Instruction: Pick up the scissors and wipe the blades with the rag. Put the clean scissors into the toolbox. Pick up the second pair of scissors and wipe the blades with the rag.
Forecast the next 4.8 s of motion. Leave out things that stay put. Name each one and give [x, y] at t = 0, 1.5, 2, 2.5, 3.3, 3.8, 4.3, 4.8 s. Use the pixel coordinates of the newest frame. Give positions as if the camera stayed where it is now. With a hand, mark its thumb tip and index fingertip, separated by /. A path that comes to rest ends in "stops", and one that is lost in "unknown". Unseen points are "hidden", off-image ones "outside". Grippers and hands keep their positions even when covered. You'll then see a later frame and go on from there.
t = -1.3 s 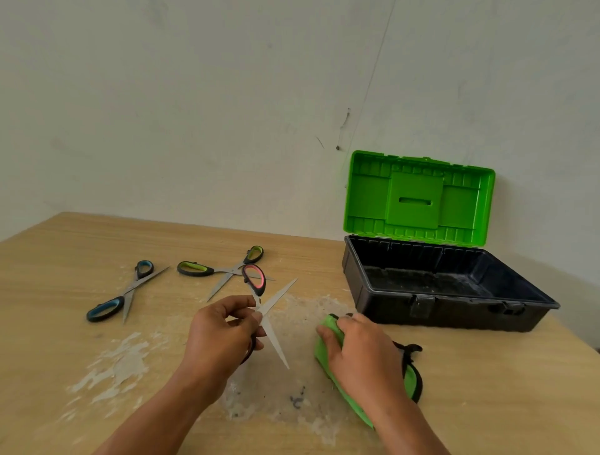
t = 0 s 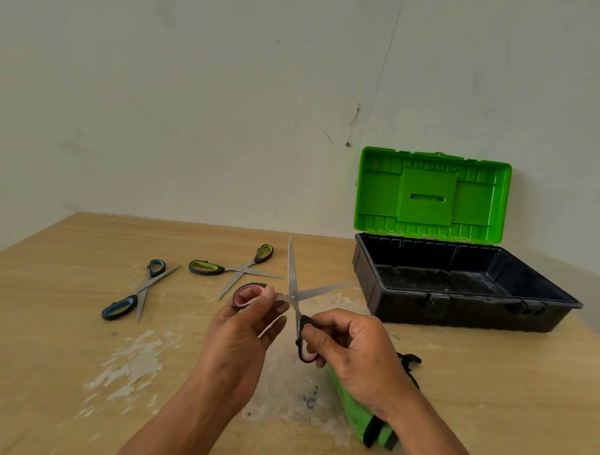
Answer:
pink and black scissors: [293, 298] [369, 256] [399, 265] [386, 279] hidden hidden hidden hidden
blue and black scissors: [143, 289] [143, 289] [143, 289] [143, 289] [143, 289] [149, 288] [155, 293] [254, 278]
green rag with black trim: [364, 408] [364, 408] [364, 408] [364, 408] [364, 408] [363, 385] [354, 372] [340, 333]
left hand: [274, 295]/[273, 293] [361, 289]/[345, 285] [346, 279]/[346, 269] [327, 287]/[328, 276] [259, 280]/[257, 270] [129, 302]/[120, 294] [131, 313]/[129, 308] [246, 324]/[247, 300]
right hand: [305, 329]/[303, 330] [359, 244]/[365, 248] [386, 261]/[400, 264] [398, 276]/[397, 275] [324, 263]/[330, 267] [302, 327]/[321, 310] [326, 336]/[330, 328] [343, 301]/[331, 299]

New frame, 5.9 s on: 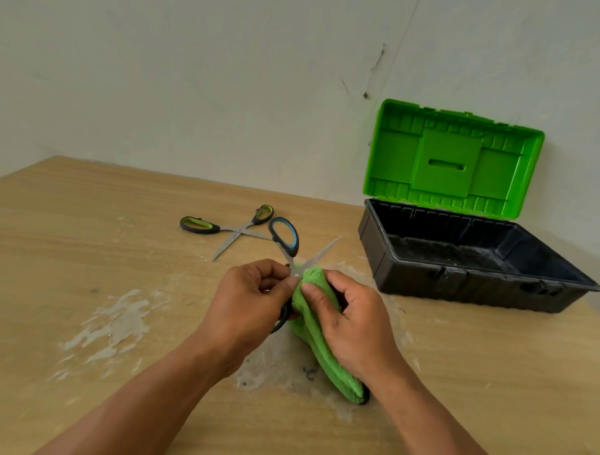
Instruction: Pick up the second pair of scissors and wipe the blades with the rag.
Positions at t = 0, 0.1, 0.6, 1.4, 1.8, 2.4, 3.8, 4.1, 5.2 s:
blue and black scissors: [295, 271] [298, 272] [278, 263] [290, 273] [285, 279] [286, 284] [292, 279] [289, 282] [293, 273]
green rag with black trim: [321, 336] [322, 335] [321, 341] [307, 311] [306, 339] [301, 345] [309, 347] [305, 353] [329, 323]
left hand: [295, 277]/[300, 283] [296, 279]/[300, 286] [272, 265]/[277, 263] [279, 280]/[284, 282] [274, 280]/[277, 279] [276, 284]/[281, 286] [282, 283]/[284, 287] [280, 284]/[282, 287] [286, 274]/[289, 279]
right hand: [305, 282]/[302, 291] [306, 281]/[310, 301] [299, 292]/[301, 307] [307, 303]/[285, 283] [300, 327]/[276, 316] [306, 337]/[271, 328] [300, 333]/[273, 323] [307, 342]/[272, 337] [335, 274]/[332, 271]

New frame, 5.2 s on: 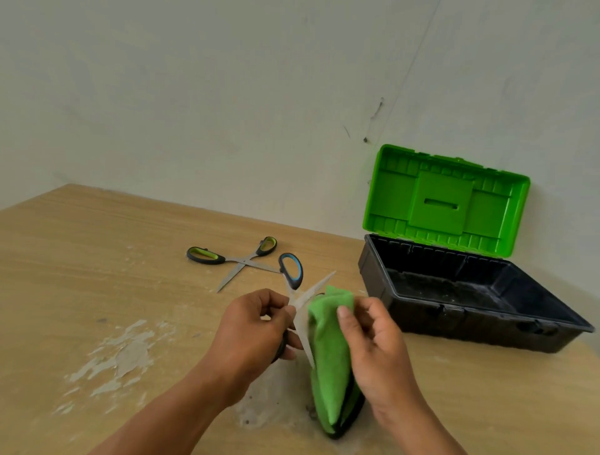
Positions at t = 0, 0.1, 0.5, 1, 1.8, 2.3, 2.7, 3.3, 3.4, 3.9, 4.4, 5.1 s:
blue and black scissors: [296, 306] [299, 303] [312, 301] [310, 320] [304, 320] [304, 320] [300, 321] [299, 319] [303, 322] [285, 308] [300, 321] [308, 323]
green rag with black trim: [332, 358] [324, 361] [328, 366] [359, 339] [333, 346] [340, 339] [328, 336] [326, 340] [337, 336] [348, 335] [324, 333] [336, 343]
left hand: [291, 308]/[294, 312] [296, 315]/[302, 323] [305, 328]/[310, 334] [303, 325]/[303, 332] [298, 325]/[298, 334] [296, 326]/[295, 333] [297, 327]/[296, 336] [297, 327]/[298, 334] [296, 327]/[297, 333] [281, 313]/[286, 319] [297, 328]/[302, 334] [305, 328]/[308, 335]
right hand: [338, 309]/[335, 306] [322, 315]/[322, 308] [319, 312]/[331, 313] [375, 290]/[384, 292] [327, 313]/[329, 294] [336, 305]/[338, 290] [322, 320]/[321, 302] [323, 317]/[324, 298] [337, 306]/[338, 291] [351, 310]/[354, 294] [321, 327]/[316, 303] [336, 301]/[336, 307]

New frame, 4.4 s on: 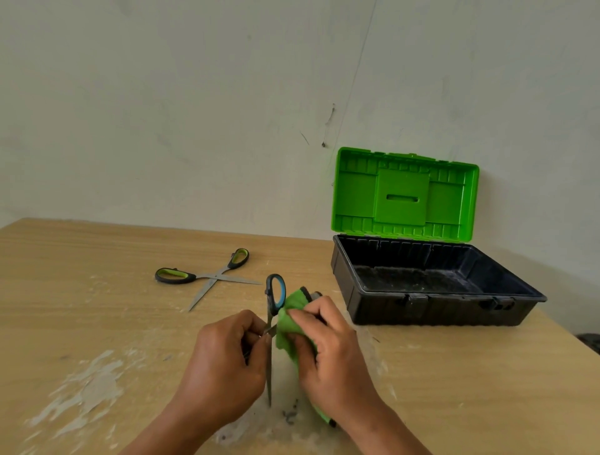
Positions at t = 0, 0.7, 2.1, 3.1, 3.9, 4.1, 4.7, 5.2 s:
blue and black scissors: [269, 329] [276, 330] [273, 327] [267, 316] [262, 318] [260, 312] [235, 300] [255, 303]
green rag with black trim: [294, 338] [307, 346] [297, 334] [311, 351] [295, 376] [297, 376] [287, 381] [324, 338]
left hand: [268, 336]/[272, 342] [274, 336]/[277, 342] [271, 337]/[275, 343] [265, 323]/[270, 329] [262, 321]/[266, 330] [261, 318]/[264, 323] [235, 301]/[236, 303] [254, 313]/[260, 301]
right hand: [292, 331]/[284, 309] [303, 305]/[304, 310] [291, 320]/[290, 303] [306, 308]/[298, 301] [273, 342]/[268, 332] [276, 332]/[268, 321] [268, 364]/[275, 357] [334, 293]/[325, 290]

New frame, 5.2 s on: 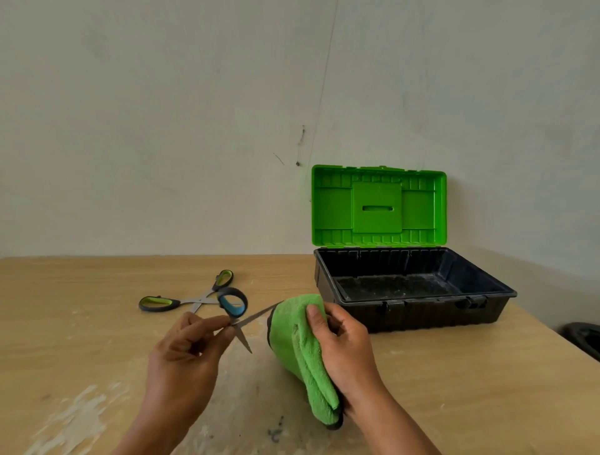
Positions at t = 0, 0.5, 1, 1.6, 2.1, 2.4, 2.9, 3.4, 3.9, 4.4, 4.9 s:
blue and black scissors: [234, 325] [251, 340] [253, 338] [250, 348] [257, 347] [256, 350] [254, 349] [255, 348] [257, 352] stops
green rag with black trim: [303, 353] [315, 346] [309, 347] [279, 361] [282, 366] [286, 369] [281, 370] [280, 367] [286, 362] [295, 362] [283, 358]
left hand: [234, 334]/[238, 322] [242, 347]/[253, 333] [252, 350]/[254, 327] [260, 361]/[254, 343] [258, 358]/[266, 340] [257, 359]/[260, 345] [254, 359]/[255, 343] [254, 360]/[255, 342] [254, 359]/[256, 343] [259, 354]/[267, 335] [257, 356]/[254, 336]
right hand: [310, 308]/[302, 306] [328, 298]/[316, 298] [320, 303]/[309, 300] [270, 338]/[270, 319] [271, 340]/[271, 325] [273, 335]/[277, 331] [266, 347]/[269, 343] [267, 343]/[270, 335] [275, 332]/[278, 331] [284, 320]/[289, 314] [268, 334]/[289, 315]

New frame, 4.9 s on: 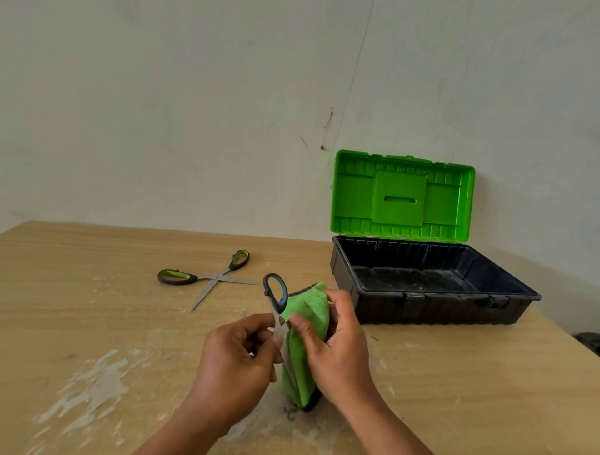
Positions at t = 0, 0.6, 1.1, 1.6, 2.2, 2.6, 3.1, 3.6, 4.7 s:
blue and black scissors: [280, 329] [277, 327] [267, 325] [272, 331] [269, 327] [263, 324] [257, 322] [254, 322] [259, 319]
green rag with black trim: [304, 340] [316, 331] [290, 318] [306, 313] [297, 318] [325, 330] [319, 336] [274, 371] [285, 366]
left hand: [276, 336]/[274, 316] [272, 333]/[271, 319] [265, 329]/[263, 315] [268, 337]/[267, 322] [264, 335]/[264, 318] [260, 332]/[260, 317] [252, 316]/[257, 317] stops
right hand: [291, 315]/[311, 299] [319, 297]/[326, 285] [297, 332]/[288, 297] [312, 318]/[302, 298] [301, 330]/[291, 303] [329, 313]/[325, 288] [328, 306]/[324, 288] [277, 364]/[251, 355] [274, 351]/[257, 346]

